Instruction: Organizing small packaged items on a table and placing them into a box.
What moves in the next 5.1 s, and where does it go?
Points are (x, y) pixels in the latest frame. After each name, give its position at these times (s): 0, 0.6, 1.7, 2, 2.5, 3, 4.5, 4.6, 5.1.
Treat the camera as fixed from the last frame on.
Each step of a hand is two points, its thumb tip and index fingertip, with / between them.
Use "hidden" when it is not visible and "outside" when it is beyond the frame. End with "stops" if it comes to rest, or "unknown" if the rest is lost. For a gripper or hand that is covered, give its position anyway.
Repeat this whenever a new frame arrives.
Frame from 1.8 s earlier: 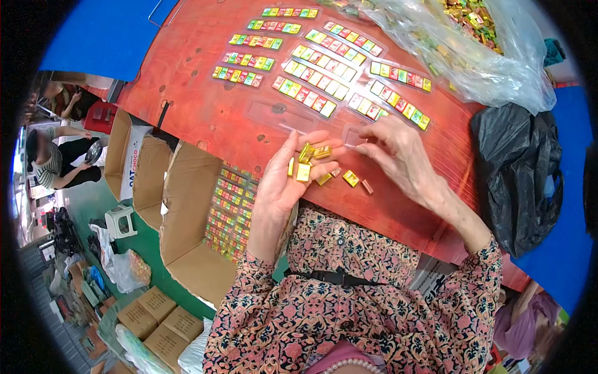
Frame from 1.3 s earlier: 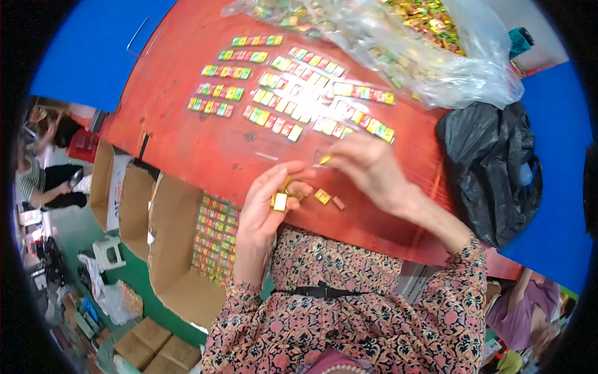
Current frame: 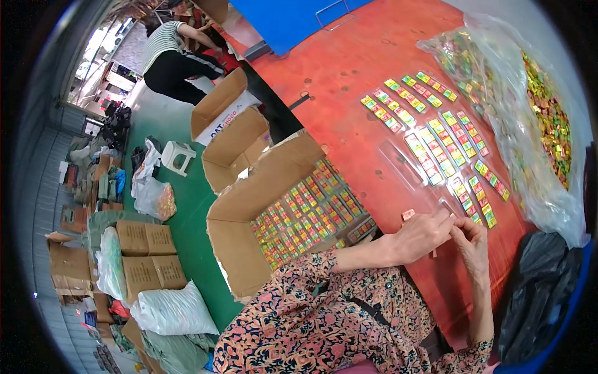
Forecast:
small green packet: hidden hidden hidden hidden (496, 197) (451, 218) stops
left hand: (448, 233)/(447, 223) (440, 218)/(443, 212) (444, 220)/(441, 213) (437, 209)/(435, 203) (445, 218)/(437, 212) (443, 212)/(437, 209) (443, 208)/(440, 204) (444, 208)/(440, 206) (427, 175)/(449, 196)
right hand: (451, 224)/(449, 226) (461, 227)/(465, 223) (558, 161)/(558, 157) (551, 155)/(553, 152) (499, 198)/(498, 195) (454, 219)/(456, 216) (462, 224)/(459, 223) (464, 224)/(459, 223) (469, 221)/(464, 214)

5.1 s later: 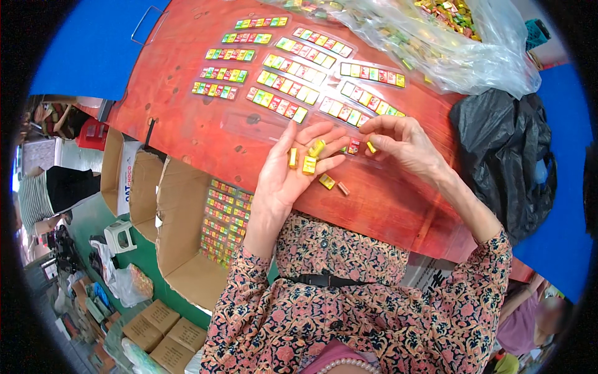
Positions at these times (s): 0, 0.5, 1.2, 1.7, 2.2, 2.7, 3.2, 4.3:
handful of small yellow packets: (307, 159) (312, 164) (316, 166) (278, 170) (246, 179) (250, 183) (249, 182) (259, 181)
small yellow packet: (318, 147) (324, 152) (334, 135) (295, 147) (253, 159) (257, 168) (257, 168) (267, 156)
left hand: (291, 121)/(330, 125) (294, 124)/(337, 126) (317, 133)/(328, 126) (282, 141)/(287, 139) (241, 158)/(245, 155) (246, 165)/(251, 163) (247, 164)/(252, 162) (254, 152)/(261, 150)
right hand: (370, 138)/(361, 132) (337, 160)/(334, 145) (341, 144)/(338, 133) (448, 25)/(443, 23) outside outside outside outside

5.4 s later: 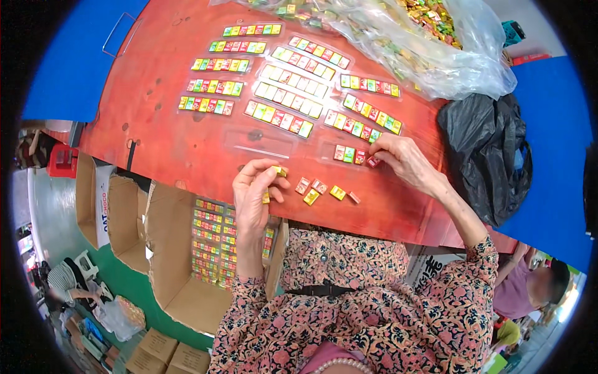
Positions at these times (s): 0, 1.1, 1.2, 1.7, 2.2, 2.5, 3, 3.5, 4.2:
handful of small yellow packets: (265, 196) (309, 170) hidden hidden hidden hidden hidden hidden hidden
small yellow packet: (279, 171) (387, 161) (384, 159) (379, 160) (374, 157) stops
left hand: (270, 167)/(274, 163) (336, 154)/(334, 144) (335, 153)/(336, 143) (335, 158)/(335, 148) (334, 158)/(334, 146) (335, 159)/(334, 147) (335, 159)/(335, 146) (337, 159)/(338, 148) (322, 150)/(323, 141)

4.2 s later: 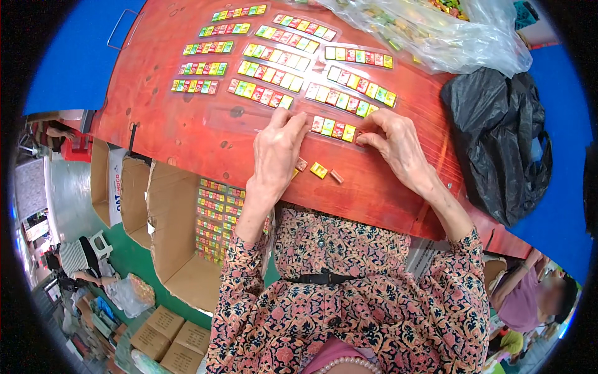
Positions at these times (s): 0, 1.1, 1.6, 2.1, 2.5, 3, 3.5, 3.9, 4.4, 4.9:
handful of small yellow packets: hidden hidden hidden hidden hidden hidden (269, 143) (247, 159) (248, 172) (283, 175)
small yellow packet: hidden hidden (376, 141) (358, 144) stops
small yellow packet: (319, 170) (319, 170) (319, 170) (319, 170) (319, 170) (319, 170) (319, 170) (319, 170) (303, 164) (287, 158)
left hand: (305, 127)/(305, 117) (305, 131)/(298, 117) (302, 133)/(299, 119) (307, 133)/(304, 120) (307, 133)/(305, 121) (307, 133)/(305, 121) (293, 126)/(296, 121) (224, 127)/(260, 119) (228, 143)/(254, 133) (272, 141)/(296, 139)
right hand: (364, 137)/(366, 129) (364, 139)/(364, 134) (376, 140)/(370, 135) (366, 139)/(366, 134) (366, 140)/(368, 135) (383, 142)/(384, 136) (382, 144)/(383, 137) (357, 158)/(360, 151) (319, 175)/(318, 164) (364, 74)/(360, 61)

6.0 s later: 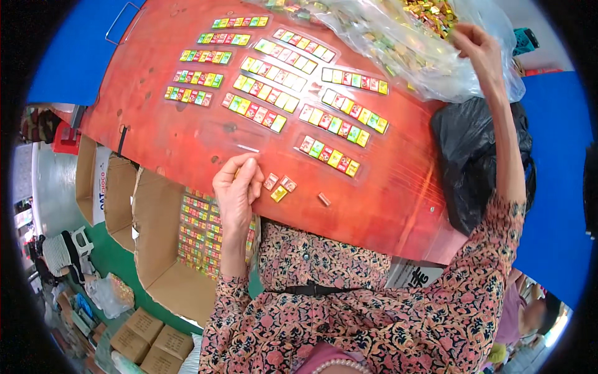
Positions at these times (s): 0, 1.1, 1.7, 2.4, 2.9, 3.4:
small green packet: (452, 34) (360, 166) (360, 167) (358, 168) (355, 169) (353, 170)
left hand: (251, 159)/(259, 155) (300, 146)/(298, 137) (299, 150)/(297, 139) stops
right hand: (455, 35)/(453, 31) (365, 165)/(368, 160) (363, 165)/(366, 161) (363, 165)/(366, 163) (361, 169)/(365, 165) (360, 172)/(366, 169)

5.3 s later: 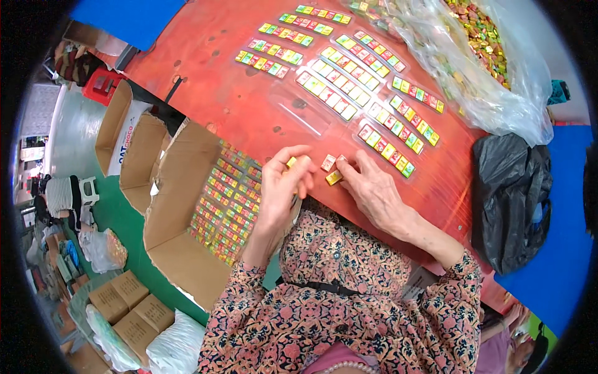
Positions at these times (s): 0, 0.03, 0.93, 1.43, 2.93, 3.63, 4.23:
handful of small yellow packets: (292, 163) (291, 167) (319, 168) (335, 165) (283, 169) (279, 147) (275, 138)
small yellow packet: (334, 178) (334, 178) (344, 156) (352, 140) hidden hidden hidden
left hand: (307, 160)/(311, 150) (312, 165)/(312, 151) (340, 178)/(339, 168) (329, 128)/(352, 129) (277, 144)/(289, 151) (287, 131)/(297, 137) (289, 126)/(295, 125)
right hand: (347, 182)/(342, 163) (348, 182)/(343, 162) (354, 170)/(356, 157) (360, 161)/(360, 140) (469, 11)/(469, 7) (464, 5)/(463, 4) (304, 105)/(308, 103)

